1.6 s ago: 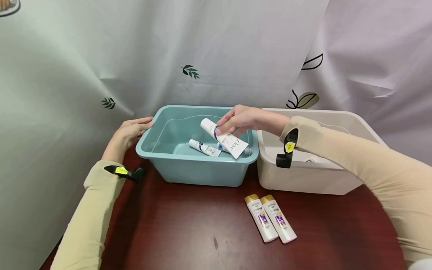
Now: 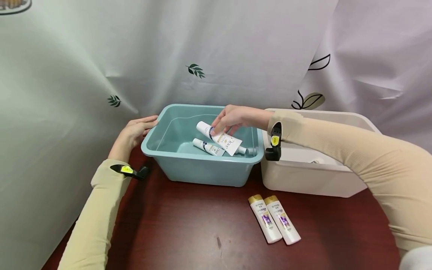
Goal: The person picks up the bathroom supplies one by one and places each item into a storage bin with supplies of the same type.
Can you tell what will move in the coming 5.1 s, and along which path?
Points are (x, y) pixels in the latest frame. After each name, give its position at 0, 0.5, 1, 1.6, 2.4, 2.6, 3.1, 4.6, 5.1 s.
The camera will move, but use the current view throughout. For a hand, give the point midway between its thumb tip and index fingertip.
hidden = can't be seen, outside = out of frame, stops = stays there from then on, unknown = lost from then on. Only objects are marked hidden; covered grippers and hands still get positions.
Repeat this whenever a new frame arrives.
white Dove tube: (219, 138) (216, 138) (216, 139) (214, 139) (212, 140) (211, 139) (210, 139) (207, 141) (207, 142)
right hand: (208, 132) (205, 133) (205, 133) (203, 133) (201, 134) (200, 134) (198, 133) (197, 136) (196, 137)

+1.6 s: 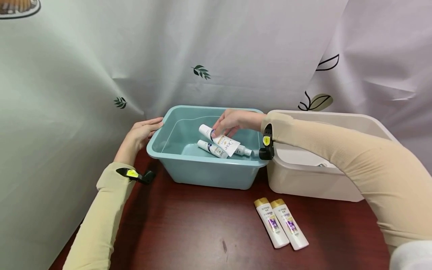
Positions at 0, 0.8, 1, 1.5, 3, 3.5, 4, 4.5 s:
white Dove tube: (219, 140) (217, 141) (216, 141) (215, 141) (212, 143) (212, 143) stops
right hand: (208, 135) (206, 136) (205, 135) (204, 134) (202, 138) (201, 139) (202, 141) (202, 143)

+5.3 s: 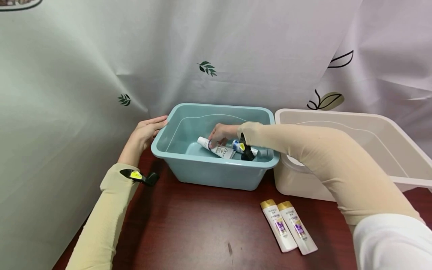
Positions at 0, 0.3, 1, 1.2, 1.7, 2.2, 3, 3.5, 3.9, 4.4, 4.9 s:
right hand: (205, 146) (205, 146) (207, 148) (207, 148) (206, 148) (206, 149) (206, 145) (206, 145) (206, 141) (207, 135) (210, 132)

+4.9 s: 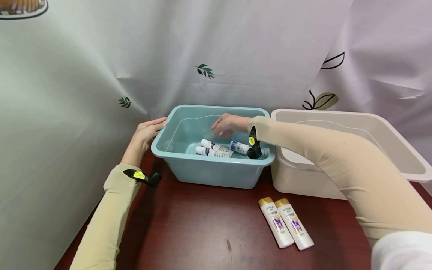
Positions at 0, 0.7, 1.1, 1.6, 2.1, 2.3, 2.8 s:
right hand: (209, 133) (215, 126) (218, 125) (221, 125) (225, 127) (225, 129) (230, 134)

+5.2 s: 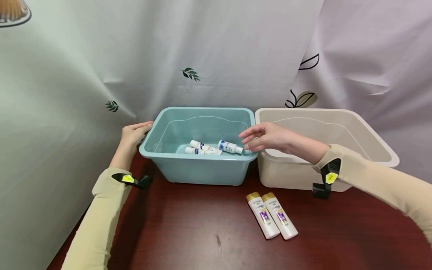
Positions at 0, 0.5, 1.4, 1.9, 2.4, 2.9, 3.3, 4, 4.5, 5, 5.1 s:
left hand: (146, 123) (141, 122) (145, 120) (165, 126) (201, 141) (230, 160) (249, 176) (255, 183) (251, 184) stops
right hand: (241, 143) (253, 143) (269, 139) (277, 141) (285, 146) (297, 144) (309, 143) (325, 142) (334, 138) (342, 135) (344, 135)

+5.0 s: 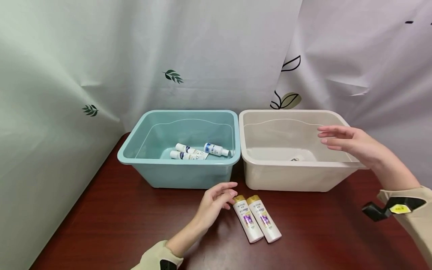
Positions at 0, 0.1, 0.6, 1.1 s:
right hand: (323, 136) (325, 135) (334, 132) (345, 129)

